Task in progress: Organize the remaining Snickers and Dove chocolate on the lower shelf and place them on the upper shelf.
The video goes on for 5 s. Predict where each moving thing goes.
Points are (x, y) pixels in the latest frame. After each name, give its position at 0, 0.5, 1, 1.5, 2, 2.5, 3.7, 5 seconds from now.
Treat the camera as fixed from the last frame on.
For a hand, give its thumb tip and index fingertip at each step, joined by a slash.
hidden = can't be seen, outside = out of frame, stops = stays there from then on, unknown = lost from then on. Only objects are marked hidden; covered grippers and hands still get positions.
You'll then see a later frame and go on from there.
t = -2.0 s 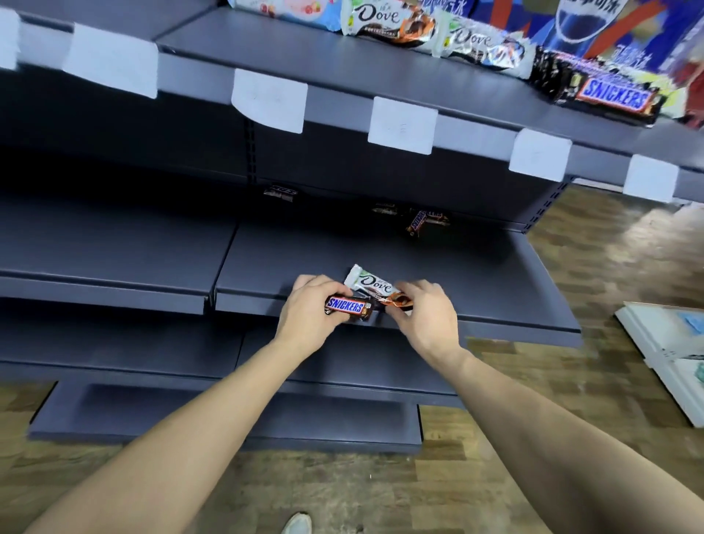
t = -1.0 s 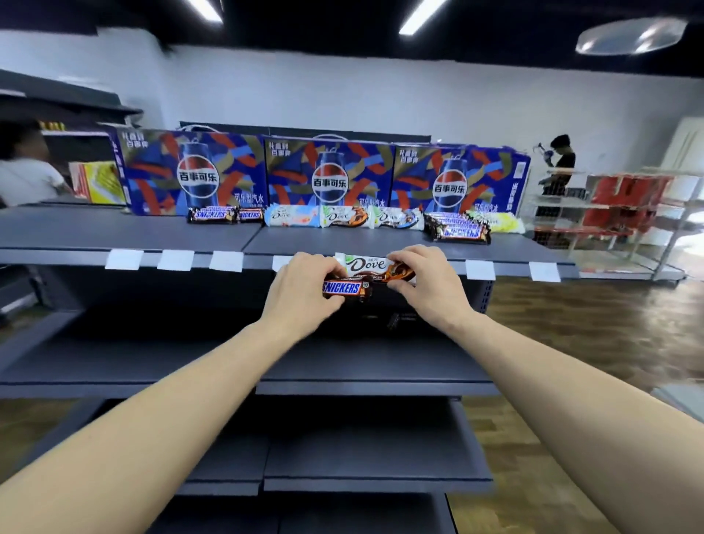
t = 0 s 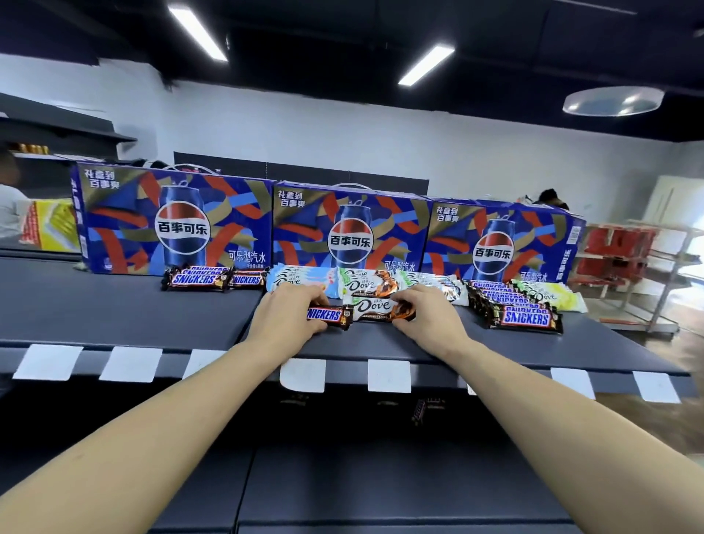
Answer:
small Snickers bar: (327, 315) (319, 303) (314, 295) (250, 293) (244, 282) stops
white and brown Dove bar: (377, 308) (369, 289) stops
left hand: (328, 319)/(328, 301) (319, 304)/(320, 288) (314, 298)/(314, 281) (250, 298)/(249, 280) (240, 284)/(247, 268) (222, 294)/(204, 270) outside/(292, 501) (327, 440)/(318, 416)
right hand: (395, 321)/(392, 298) (389, 297)/(381, 283) (375, 295)/(372, 274) (298, 274)/(290, 266) (283, 272)/(276, 268) (282, 283)/(275, 277) outside/(352, 478) (371, 437)/(379, 427)

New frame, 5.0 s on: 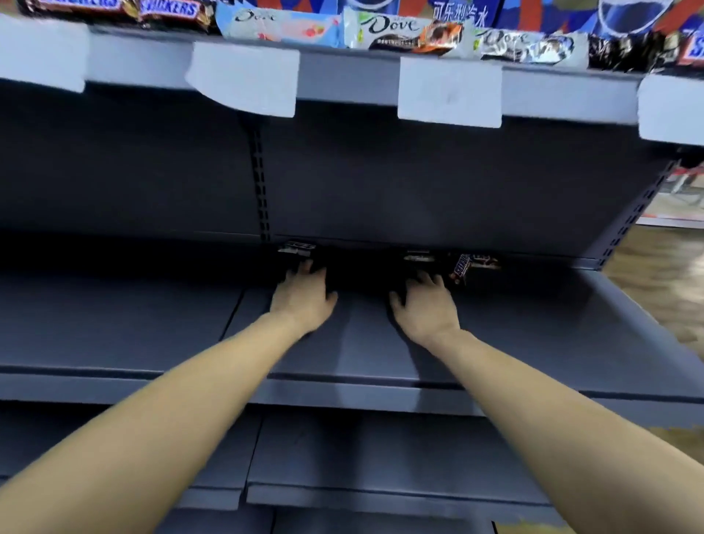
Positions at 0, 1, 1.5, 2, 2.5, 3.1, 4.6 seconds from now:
small Snickers bar: (296, 249) (332, 307) (331, 343) (334, 350) (331, 340) (328, 342) (245, 438)
small Snickers bar: (418, 257) (381, 319) (385, 341) (392, 341) (388, 334) (392, 328) (345, 423)
left hand: (336, 291)/(325, 266) (336, 325)/(345, 301) (326, 362)/(335, 322) (337, 368)/(338, 339) (326, 337)/(327, 341) (337, 361)/(330, 328) (250, 452)/(255, 404)
right hand: (394, 291)/(406, 283) (379, 334)/(377, 317) (381, 369)/(380, 333) (395, 373)/(381, 333) (381, 368)/(378, 334) (385, 361)/(386, 331) (366, 434)/(361, 391)

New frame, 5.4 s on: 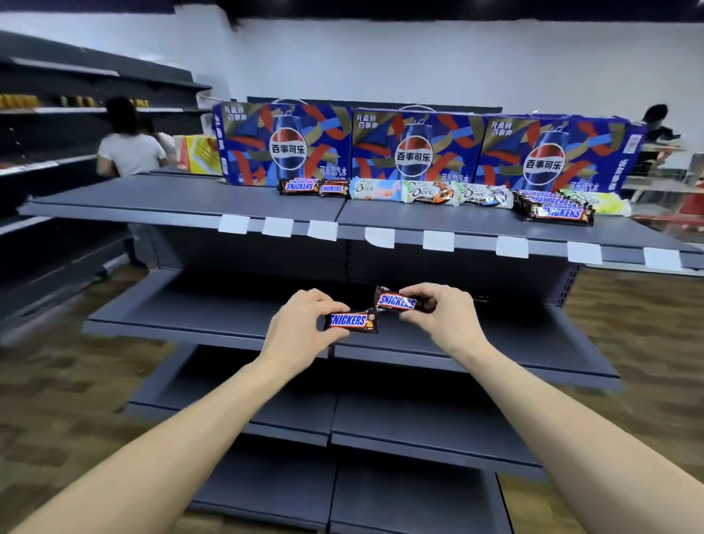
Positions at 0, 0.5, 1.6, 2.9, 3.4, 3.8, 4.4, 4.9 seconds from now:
small Snickers bar: (350, 320) (314, 259) (316, 198) (327, 193) stops
small Snickers bar: (398, 301) (333, 239) (329, 192) hidden hidden hidden hidden hidden
left hand: (349, 329)/(349, 307) (308, 265)/(309, 244) (307, 197)/(314, 185) (327, 197)/(326, 187) (370, 234)/(367, 220) (434, 351)/(426, 319) (462, 347)/(460, 323) (468, 333)/(466, 315)
right hand: (401, 317)/(399, 296) (338, 250)/(335, 231) (340, 198)/(335, 186) (335, 189)/(337, 188) (374, 239)/(387, 225) (461, 340)/(470, 313) (484, 349)/(490, 322) (476, 331)/(482, 312)

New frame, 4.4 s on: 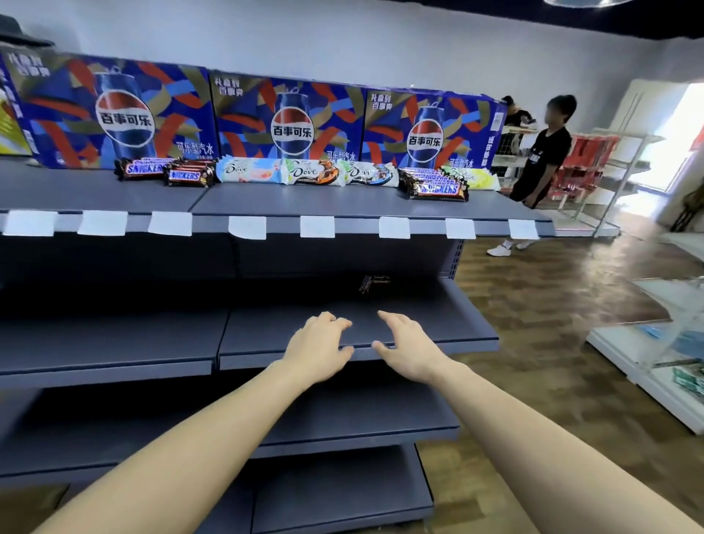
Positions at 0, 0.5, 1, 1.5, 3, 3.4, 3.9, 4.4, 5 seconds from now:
small Snickers bar: (365, 285) (365, 285) (365, 285) (363, 285) (370, 323) (361, 338) (371, 355) (393, 315) (257, 214)
long Snickers bar: (380, 280) (380, 280) (380, 280) (377, 284) (386, 308) (378, 324) (400, 323) (425, 278) (306, 200)
left hand: (352, 343)/(350, 315) (367, 321)/(365, 302) (372, 302)/(371, 289) (364, 299)/(362, 300) (366, 335)/(364, 323) (359, 348)/(356, 333) (363, 360)/(367, 343) (377, 320)/(372, 295) (259, 220)/(258, 200)
right hand: (375, 340)/(381, 309) (374, 317)/(381, 296) (377, 293)/(378, 270) (376, 294)/(377, 280) (389, 327)/(389, 316) (386, 341)/(383, 328) (405, 335)/(399, 317) (424, 285)/(416, 262) (328, 214)/(323, 198)

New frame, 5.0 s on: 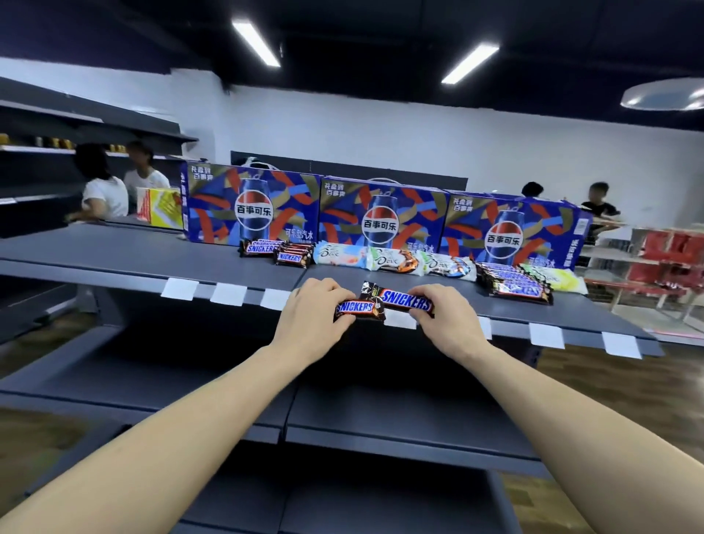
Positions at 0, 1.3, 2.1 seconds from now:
small Snickers bar: (359, 308) (283, 255) (298, 256)
long Snickers bar: (400, 299) (338, 257) (455, 277)
left hand: (355, 310)/(355, 292) (287, 264)/(292, 245) (428, 280)/(429, 265)
right hand: (412, 308)/(409, 293) (347, 261)/(346, 252) (464, 283)/(461, 270)

